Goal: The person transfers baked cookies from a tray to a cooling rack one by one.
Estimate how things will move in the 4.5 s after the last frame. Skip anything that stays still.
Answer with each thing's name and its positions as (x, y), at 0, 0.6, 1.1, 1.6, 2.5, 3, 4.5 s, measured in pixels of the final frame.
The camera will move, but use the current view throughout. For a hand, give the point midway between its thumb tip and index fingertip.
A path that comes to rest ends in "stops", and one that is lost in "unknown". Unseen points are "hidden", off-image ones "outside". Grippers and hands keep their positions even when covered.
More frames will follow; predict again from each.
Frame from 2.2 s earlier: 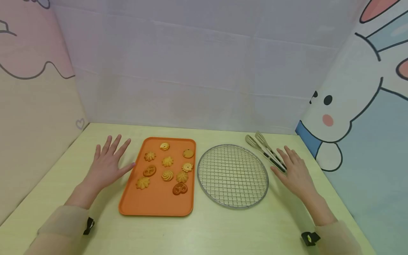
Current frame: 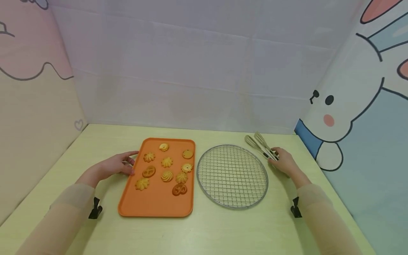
metal tongs: (265, 150) (266, 148) (264, 141) (261, 136) (240, 139) (224, 155) (205, 185)
right hand: (269, 153) (272, 152) (269, 147) (266, 142) (246, 145) (230, 159) (208, 186)

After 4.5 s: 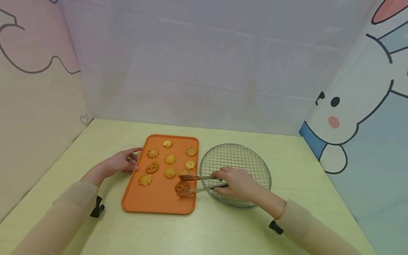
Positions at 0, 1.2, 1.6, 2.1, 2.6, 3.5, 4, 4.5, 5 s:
metal tongs: (208, 183) (205, 182) (205, 183) (205, 184) (208, 179) (229, 171) (239, 164) (242, 159) (242, 157)
brown pretzel-shaped cookie: (182, 187) (181, 185) (181, 185) (181, 185) (183, 180) (202, 167) (212, 157) (217, 151) (220, 150)
right hand: (211, 184) (209, 183) (208, 184) (208, 185) (211, 181) (232, 174) (241, 167) (245, 162) (244, 160)

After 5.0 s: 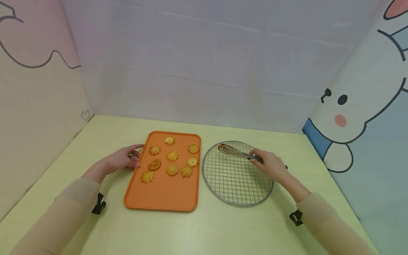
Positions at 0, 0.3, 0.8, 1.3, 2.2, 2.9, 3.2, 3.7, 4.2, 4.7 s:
metal tongs: (246, 156) (246, 156) (247, 155) (248, 154) (246, 150) (237, 149) (230, 153) (220, 163) (215, 172) (213, 174)
right hand: (249, 159) (249, 159) (250, 158) (251, 158) (250, 154) (242, 155) (235, 159) (225, 168) (219, 175) (215, 176)

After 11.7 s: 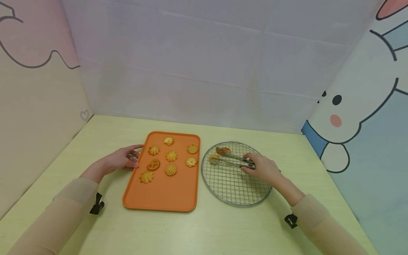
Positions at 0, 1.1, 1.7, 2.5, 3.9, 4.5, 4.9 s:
metal tongs: (237, 160) (230, 157) (217, 157) (211, 158) (211, 161) (215, 156) (224, 152)
pale round cookie with dark dot: (191, 162) (191, 162) (191, 162) (191, 162) (191, 162) (193, 155) (201, 150)
right hand: (241, 164) (234, 160) (222, 159) (215, 159) (214, 163) (219, 158) (228, 154)

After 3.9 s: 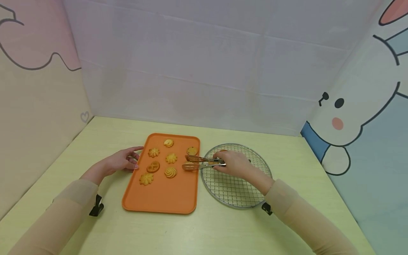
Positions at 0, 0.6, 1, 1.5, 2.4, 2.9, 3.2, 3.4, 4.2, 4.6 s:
metal tongs: (209, 162) (213, 158) (222, 153) (234, 150) (256, 149) (261, 151) (261, 152) (259, 152) (254, 154) (254, 154)
pale round cookie with dark dot: (190, 164) (192, 157) (200, 152) (211, 147) (235, 141) (240, 143) (242, 144) (242, 145) (238, 149) (239, 149)
right hand: (212, 164) (217, 160) (226, 156) (239, 152) (261, 154) (265, 155) (264, 156) (263, 156) (260, 158) (260, 158)

